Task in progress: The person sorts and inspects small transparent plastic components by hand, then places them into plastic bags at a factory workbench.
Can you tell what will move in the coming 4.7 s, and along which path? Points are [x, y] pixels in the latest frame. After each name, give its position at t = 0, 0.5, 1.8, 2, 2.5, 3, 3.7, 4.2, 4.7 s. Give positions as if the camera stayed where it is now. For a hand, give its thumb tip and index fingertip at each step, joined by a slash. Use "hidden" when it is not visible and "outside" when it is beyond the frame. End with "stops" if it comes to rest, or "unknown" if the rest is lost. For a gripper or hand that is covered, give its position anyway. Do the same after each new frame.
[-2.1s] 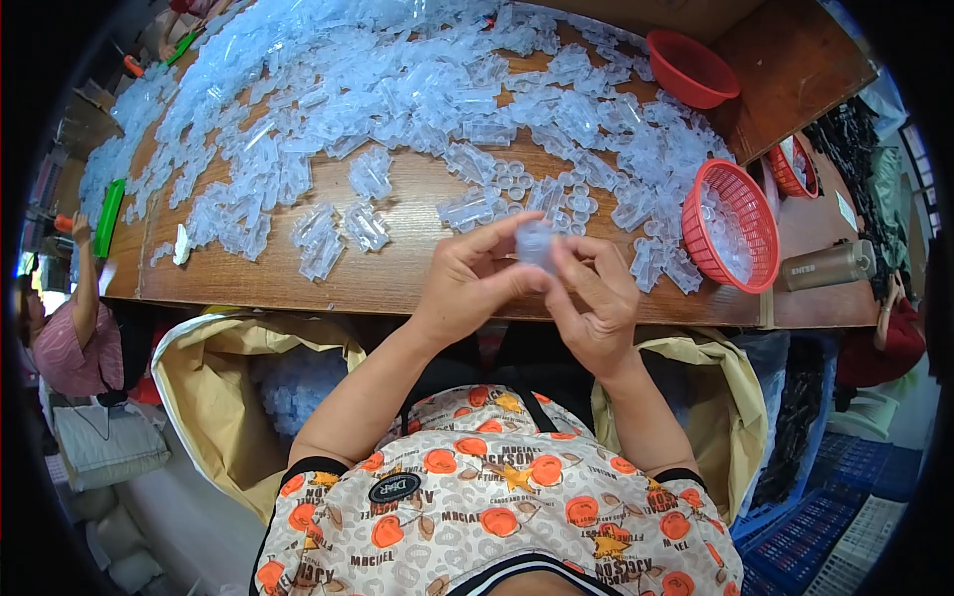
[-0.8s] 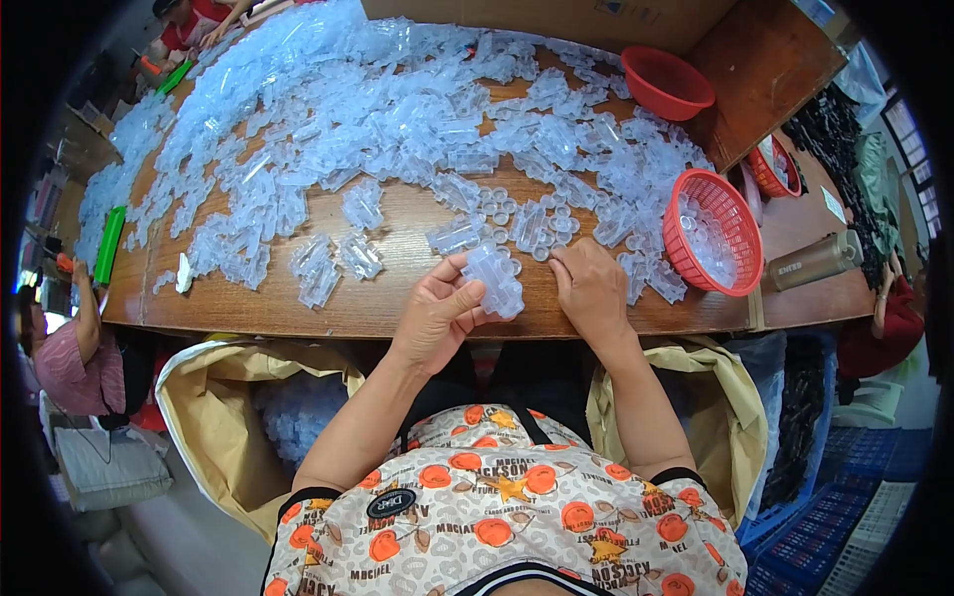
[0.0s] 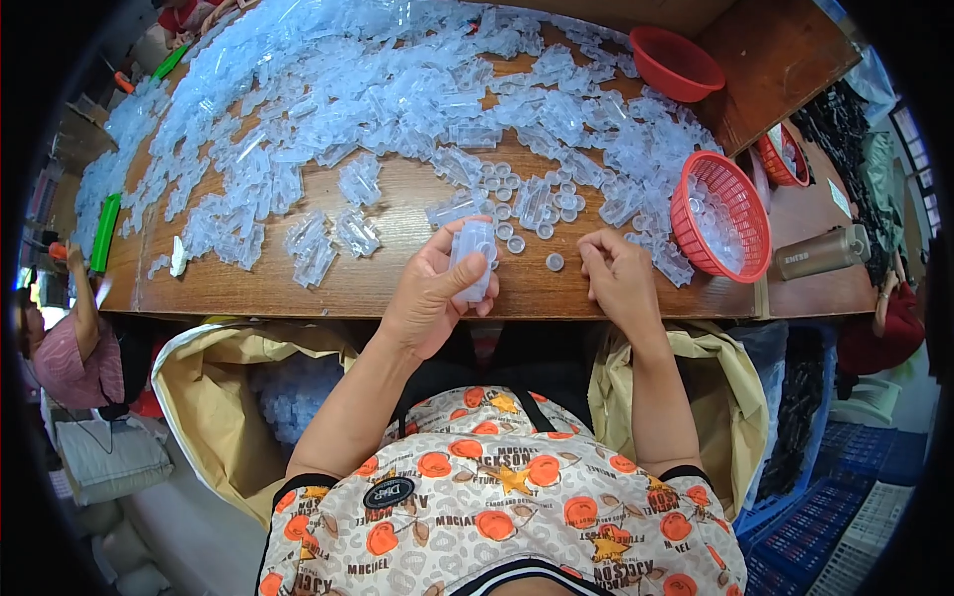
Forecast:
clear plastic housing assembly: [474, 259] [514, 270] [435, 344] [329, 392] hidden hidden hidden hidden hidden
clear plastic half shell: [455, 210] [455, 210] [455, 210] [455, 210] [460, 212] [428, 214] [428, 225] [475, 222] [475, 222]
clear plastic half shell: [532, 204] [532, 204] [532, 204] [532, 204] [532, 204] [468, 212] [527, 228] [536, 241] [534, 233]
clear plastic half shell: [359, 180] [359, 180] [359, 180] [359, 180] [359, 180] [359, 180] [359, 180] [359, 180] [388, 176]
left hand: [485, 258]/[491, 225] [508, 270]/[510, 229] [434, 357]/[442, 308] [331, 409]/[338, 365] [475, 238]/[468, 203] [436, 219]/[431, 197] [439, 227]/[438, 205] [462, 204]/[458, 171] [397, 189]/[380, 166]
right hand: [579, 252]/[578, 251] [546, 272]/[545, 247] [460, 358]/[461, 339] [507, 312]/[511, 304] [540, 230]/[537, 218] [501, 218]/[495, 198] [565, 228]/[553, 218] [563, 248]/[556, 236] [564, 245]/[559, 231]

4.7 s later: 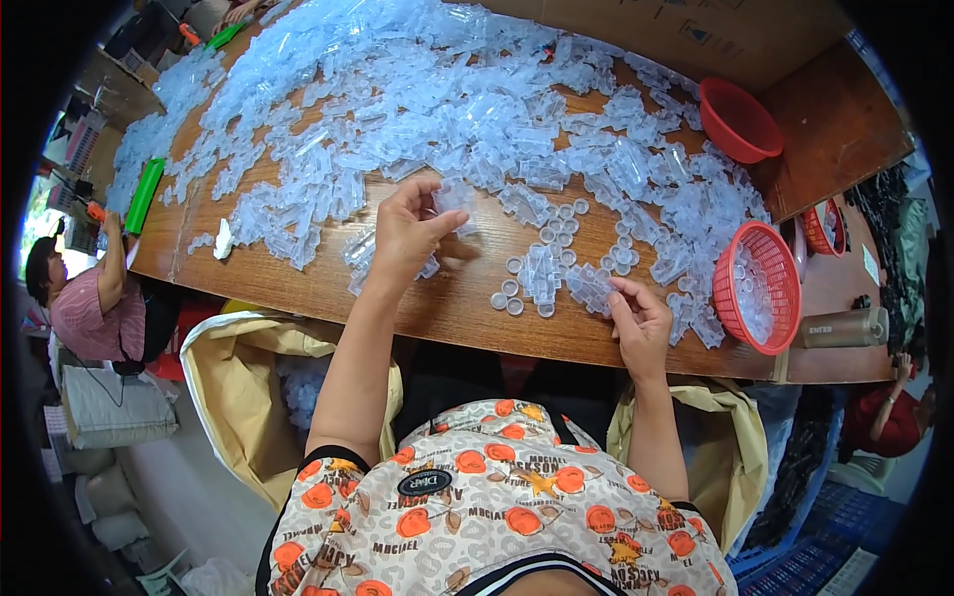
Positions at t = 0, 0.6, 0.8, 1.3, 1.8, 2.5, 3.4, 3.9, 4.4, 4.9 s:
clear plastic half shell: [541, 277] [541, 277] [544, 266] [523, 242] [589, 214] [600, 231] [581, 270] [579, 278] [580, 291] [576, 304]
clear plastic half shell: [455, 204] [470, 236] [489, 262] [502, 294] [502, 258] [541, 248] [565, 273] [574, 271] [574, 279] [570, 288]
left hand: [462, 217]/[446, 190] [486, 243]/[475, 211] [501, 259]/[499, 230] [507, 297]/[509, 284] [501, 256]/[497, 249] [516, 230]/[537, 225] [552, 262]/[559, 237] [560, 278]/[565, 229] [556, 294]/[563, 241] [573, 305]/[572, 252]
right hand: [612, 295]/[609, 281] [586, 302]/[597, 285] [546, 289]/[563, 261] [538, 260]/[534, 230] [592, 237]/[592, 229] [613, 245]/[615, 217] [582, 276]/[606, 227] [581, 293]/[596, 249] [580, 303]/[596, 260] [568, 316]/[589, 278]

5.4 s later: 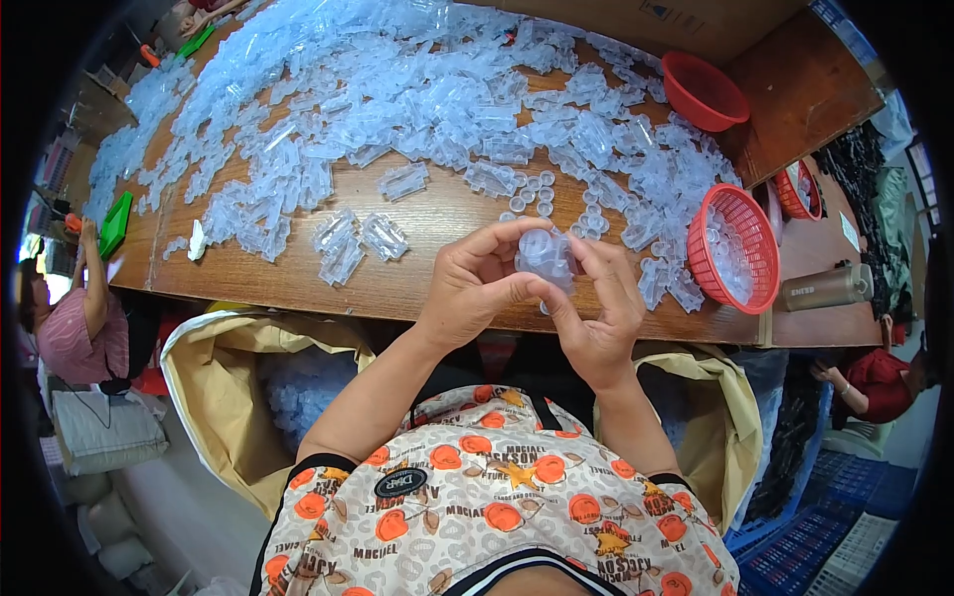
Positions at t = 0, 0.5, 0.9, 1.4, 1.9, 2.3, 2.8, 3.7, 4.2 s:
clear plastic half shell: [547, 259] [541, 260] [517, 268] [526, 285] [536, 275] [536, 282] [535, 293] [541, 281] [540, 294]
clear plastic half shell: [543, 259] [537, 260] [514, 268] [523, 285] [533, 275] [534, 282] [532, 293] [538, 281] [537, 294]
small round clear cap: [544, 307] [544, 307] [544, 307] [563, 283] [559, 268] hidden hidden hidden hidden
left hand: [538, 278]/[543, 223] [521, 259]/[521, 212] [507, 284]/[516, 237] [517, 272]/[526, 252] [537, 268]/[537, 245] [533, 287]/[542, 243] [530, 305]/[549, 259] [531, 290]/[542, 241] [538, 305]/[556, 258]
right hand: [542, 284]/[569, 237] [543, 281]/[540, 256] [573, 280]/[576, 262] [578, 277]/[563, 265] [561, 278]/[560, 251] [558, 296]/[561, 269] [550, 312]/[557, 288] [568, 303]/[577, 274] [560, 312]/[566, 287]

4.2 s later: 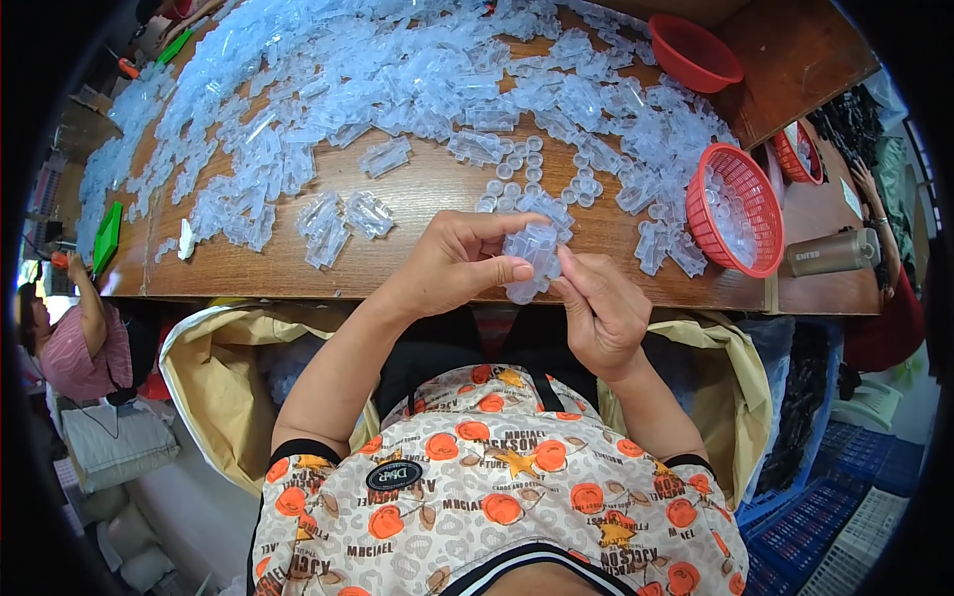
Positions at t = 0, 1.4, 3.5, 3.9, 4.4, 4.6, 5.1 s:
clear plastic half shell: [385, 156] [385, 156] [532, 219] stops
left hand: [530, 272]/[547, 222] [431, 313]/[439, 274] [527, 225]/[536, 188] [529, 230]/[529, 177] [528, 247]/[524, 183] stops
right hand: [555, 279]/[560, 252] [556, 244]/[563, 218] [553, 249]/[566, 210] [558, 255]/[571, 209] [550, 264]/[562, 225] [552, 260]/[567, 216] [554, 261]/[559, 218]

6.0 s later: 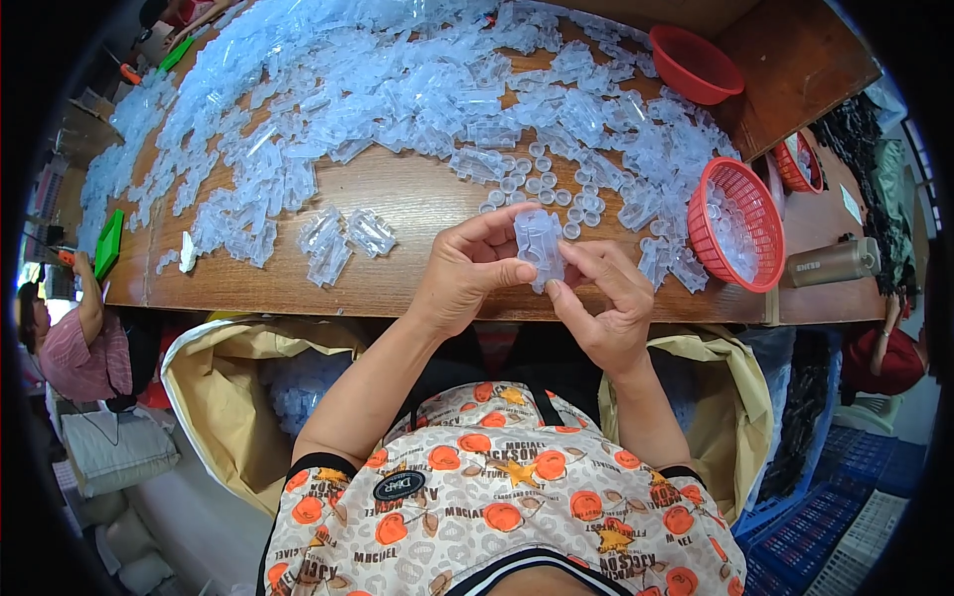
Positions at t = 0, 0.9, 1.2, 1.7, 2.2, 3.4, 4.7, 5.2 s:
clear plastic half shell: [540, 247] [537, 245] [530, 257] [521, 262] [529, 278] [532, 291] [511, 288] [537, 361]
clear plastic half shell: [535, 247] [534, 246] [527, 257] [518, 262] [526, 277] [529, 290] [508, 288] [534, 362]
small round clear cap: [571, 231] [571, 231] [571, 231] [573, 231] [550, 260] [552, 261] hidden hidden
left hand: [534, 273]/[535, 205] [525, 249]/[527, 205] [521, 257]/[523, 217] [511, 258]/[519, 222] [519, 271]/[532, 239] [525, 282]/[548, 257] [517, 291]/[524, 260] [545, 367]/[546, 337]
right hand: [556, 286]/[560, 245] [540, 277]/[557, 235] [530, 284]/[544, 254] [570, 239]/[576, 230] [550, 268]/[548, 258] [548, 275]/[549, 252] [539, 291]/[533, 263] [518, 295]/[501, 292]

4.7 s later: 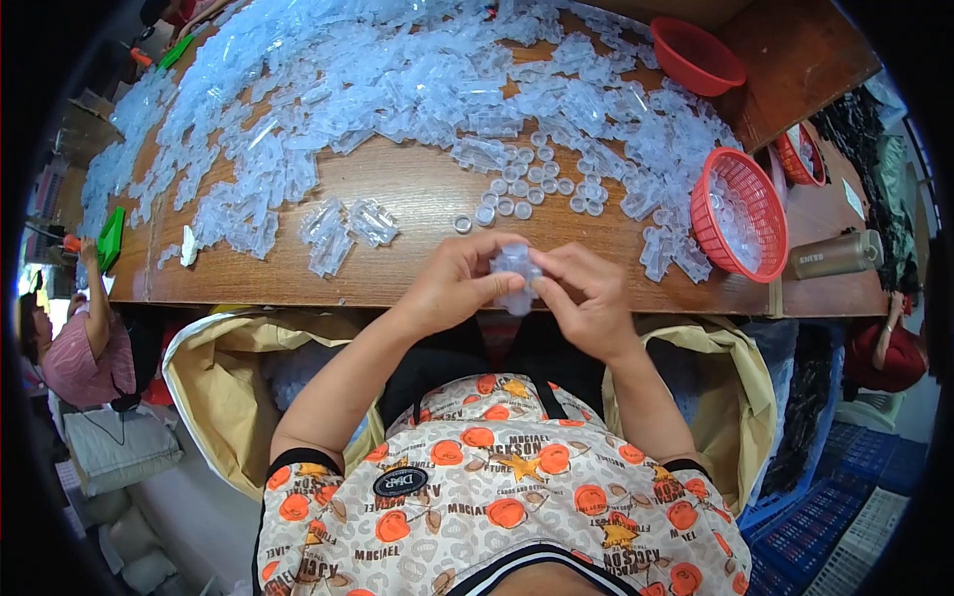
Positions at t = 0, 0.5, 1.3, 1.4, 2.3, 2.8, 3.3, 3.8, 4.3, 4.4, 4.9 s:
clear plastic half shell: [516, 277] [543, 351] hidden hidden hidden hidden hidden hidden hidden hidden hidden
clear plastic half shell: [513, 277] [539, 351] hidden hidden hidden hidden hidden hidden hidden hidden hidden
bunch of clear plastic shells: [410, 97] [410, 97] [410, 97] [410, 97] [414, 105] [462, 135] [479, 138] [488, 157] stops
clear plastic half shell: hidden hidden hidden hidden hidden hidden hidden hidden [503, 174] [495, 150] [455, 211]
left hand: [522, 280]/[530, 249] [550, 357]/[551, 326] [299, 398]/[277, 381] [310, 379]/[297, 355] [408, 93]/[390, 72] [461, 121]/[470, 88] [508, 199]/[517, 125] [506, 170]/[520, 158] [502, 186]/[523, 156] [508, 161]/[516, 124] [452, 209]/[448, 207]
right hand: [545, 280]/[538, 252] [523, 284]/[506, 281] [531, 261]/[523, 254] [530, 262]/[522, 253] [513, 270]/[511, 262] [512, 268]/[509, 261] [511, 269]/[508, 260] [510, 269]/[508, 257] [509, 268]/[507, 258] [510, 267]/[506, 258] [581, 217]/[582, 201]

